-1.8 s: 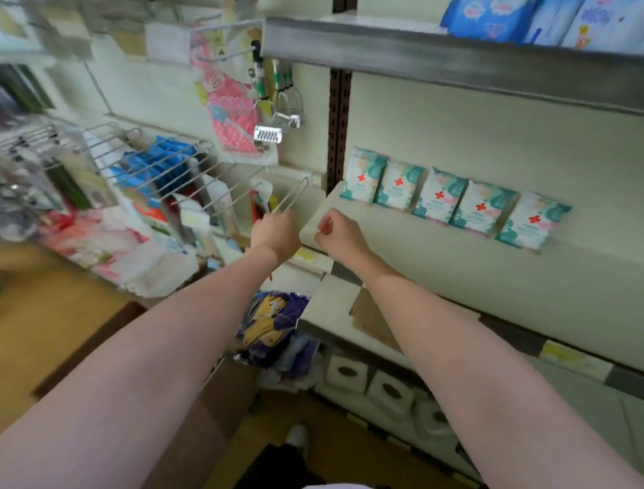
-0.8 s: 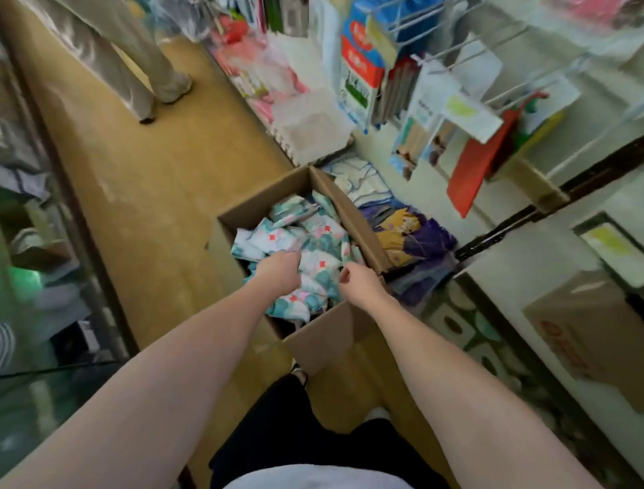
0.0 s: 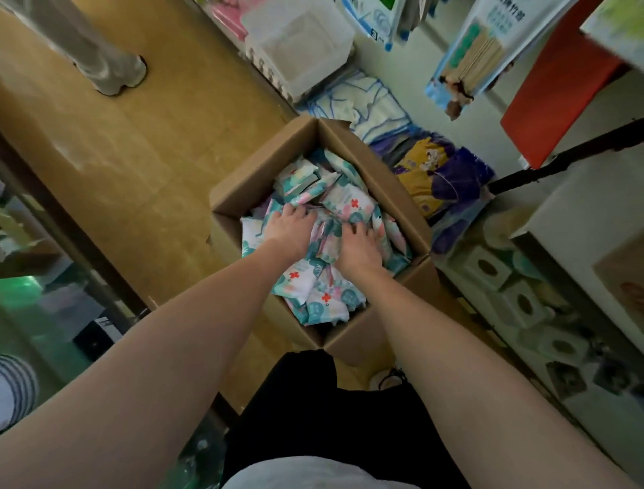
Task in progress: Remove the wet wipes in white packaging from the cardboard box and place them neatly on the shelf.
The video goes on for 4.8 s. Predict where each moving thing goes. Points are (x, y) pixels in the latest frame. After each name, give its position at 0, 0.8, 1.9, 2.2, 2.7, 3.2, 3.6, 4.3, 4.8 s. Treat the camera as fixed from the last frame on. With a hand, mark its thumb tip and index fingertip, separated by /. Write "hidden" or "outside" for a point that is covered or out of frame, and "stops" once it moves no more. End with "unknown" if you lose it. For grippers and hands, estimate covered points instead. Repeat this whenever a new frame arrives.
white wet wipes pack: hidden (371, 252) outside outside outside outside outside outside outside
white wet wipes pack: hidden (420, 251) outside outside outside outside outside outside outside
left hand: (300, 236)/(311, 211) (382, 228)/(389, 219) outside outside outside outside outside outside outside
right hand: (337, 258)/(346, 222) (433, 251)/(438, 231) outside outside outside outside outside outside outside

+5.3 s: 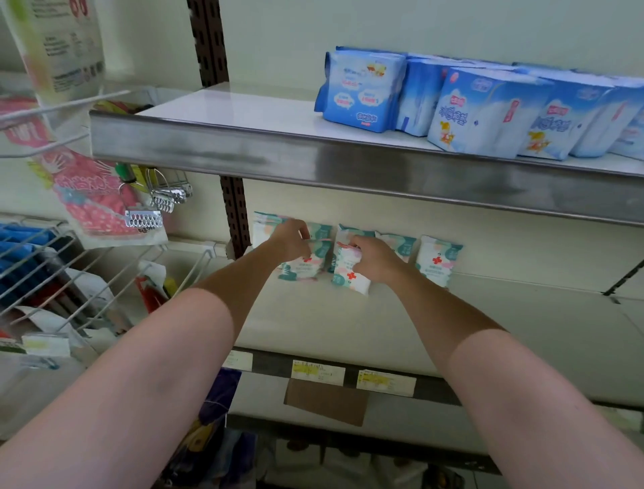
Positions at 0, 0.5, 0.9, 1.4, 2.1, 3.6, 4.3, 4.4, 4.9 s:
white wet wipes pack: (305, 263) (311, 253) (310, 256) (315, 260) (316, 257) (309, 252) stops
white wet wipes pack: (350, 269) (346, 262) (344, 282) (344, 297) (347, 275) (352, 253) stops
left hand: (303, 260)/(306, 243) (302, 236)/(310, 224) (303, 234)/(314, 222) (303, 248)/(315, 237) (307, 254)/(315, 245) (283, 308)/(287, 298) outside outside outside
right hand: (359, 266)/(349, 247) (353, 252)/(349, 229) (355, 254)/(351, 232) (326, 296)/(341, 274) (341, 273)/(348, 239) (325, 318)/(320, 302) outside outside outside

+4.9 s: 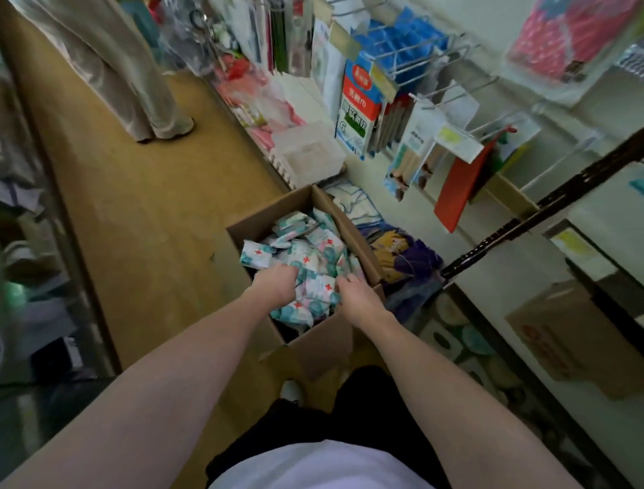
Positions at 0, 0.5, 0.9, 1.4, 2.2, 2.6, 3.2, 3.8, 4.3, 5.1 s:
white wet wipes pack: hidden hidden (326, 290) (315, 272) (430, 265) (577, 285) outside outside outside outside
white wet wipes pack: hidden hidden hidden (336, 263) (471, 289) outside outside outside outside outside
left hand: (288, 285)/(290, 280) (306, 278)/(309, 272) (315, 282)/(318, 263) (300, 263)/(306, 260) (423, 255)/(432, 246) (600, 289)/(592, 271) outside outside outside outside
right hand: (342, 300)/(338, 287) (339, 268)/(327, 257) (343, 270)/(335, 269) (342, 254)/(330, 253) (477, 291)/(486, 276) outside outside outside outside outside

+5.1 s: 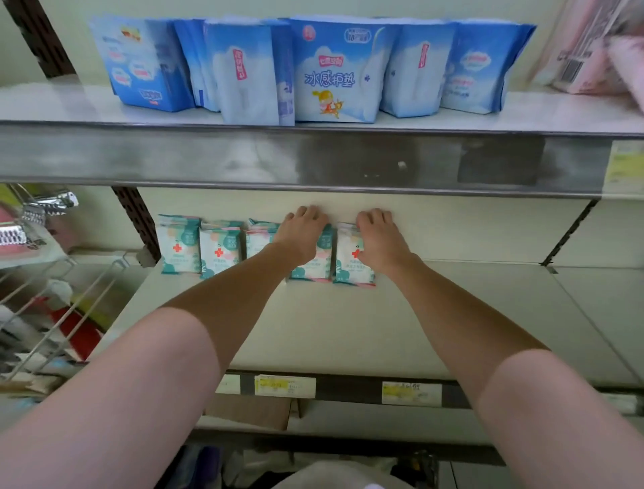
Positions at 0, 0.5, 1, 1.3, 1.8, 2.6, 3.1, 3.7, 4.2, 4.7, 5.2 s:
white wet wipes pack: hidden hidden hidden hidden outside outside outside outside outside (44, 488) (141, 347)
white wet wipes pack: hidden hidden hidden hidden hidden hidden outside outside outside (149, 417) (237, 306)
left hand: (309, 242)/(324, 220) (289, 250)/(300, 230) (136, 367)/(145, 351) outside outside outside outside outside outside outside (107, 345)/(135, 339)
right hand: (361, 252)/(359, 221) (339, 250)/(339, 227) (200, 358)/(196, 344) outside outside outside outside outside outside (59, 471)/(96, 442) (199, 329)/(218, 300)

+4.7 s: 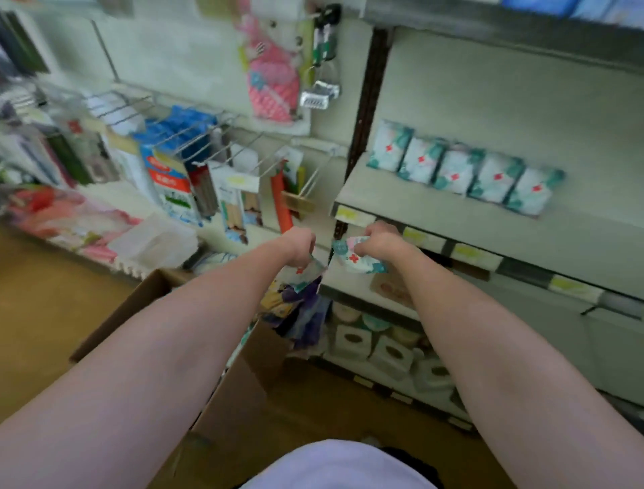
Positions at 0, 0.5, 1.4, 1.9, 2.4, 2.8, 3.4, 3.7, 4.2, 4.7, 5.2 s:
white wet wipes pack: (303, 270) (380, 202) (382, 173) (386, 163) (388, 160) (386, 149) stops
white wet wipes pack: (358, 255) (441, 199) (419, 177) (416, 168) (416, 166) (418, 159) stops
left hand: (302, 263)/(308, 255) (392, 185)/(400, 189) (392, 142)/(402, 141) (390, 135)/(411, 130) (386, 138)/(403, 127) (357, 163)/(360, 156) (248, 264)/(246, 258) (173, 345)/(173, 336) (142, 363)/(143, 356) (154, 324)/(149, 311) (165, 318)/(159, 316)
right hand: (353, 249)/(364, 244) (447, 194)/(453, 181) (421, 172)/(435, 162) (420, 160)/(440, 149) (428, 166)/(439, 152) (389, 181)/(387, 174) (286, 266)/(285, 264) (227, 329)/(226, 325) (190, 339)/(185, 328) (190, 312)/(189, 305) (185, 324)/(186, 308)

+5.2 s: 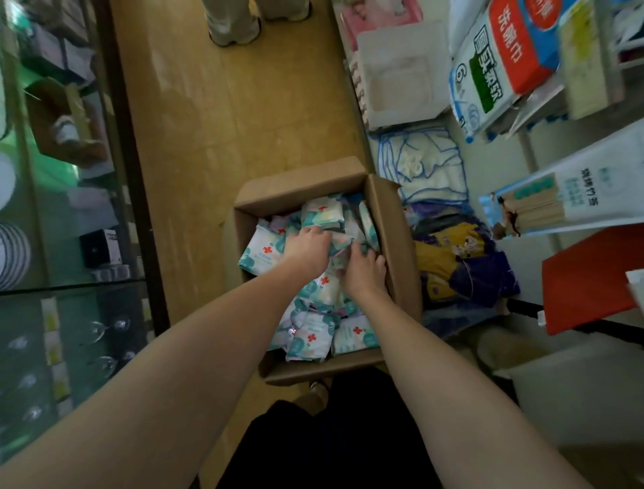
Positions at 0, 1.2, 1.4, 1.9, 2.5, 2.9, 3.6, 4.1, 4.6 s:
white wet wipes pack: (332, 243) (400, 374) outside outside outside outside outside outside outside
white wet wipes pack: (347, 266) (489, 437) outside outside outside outside outside outside outside
left hand: (326, 251)/(325, 237) (452, 383)/(493, 366) outside/(566, 484) outside outside outside outside outside unknown
right hand: (338, 268)/(355, 244) (503, 432)/(532, 423) outside unknown

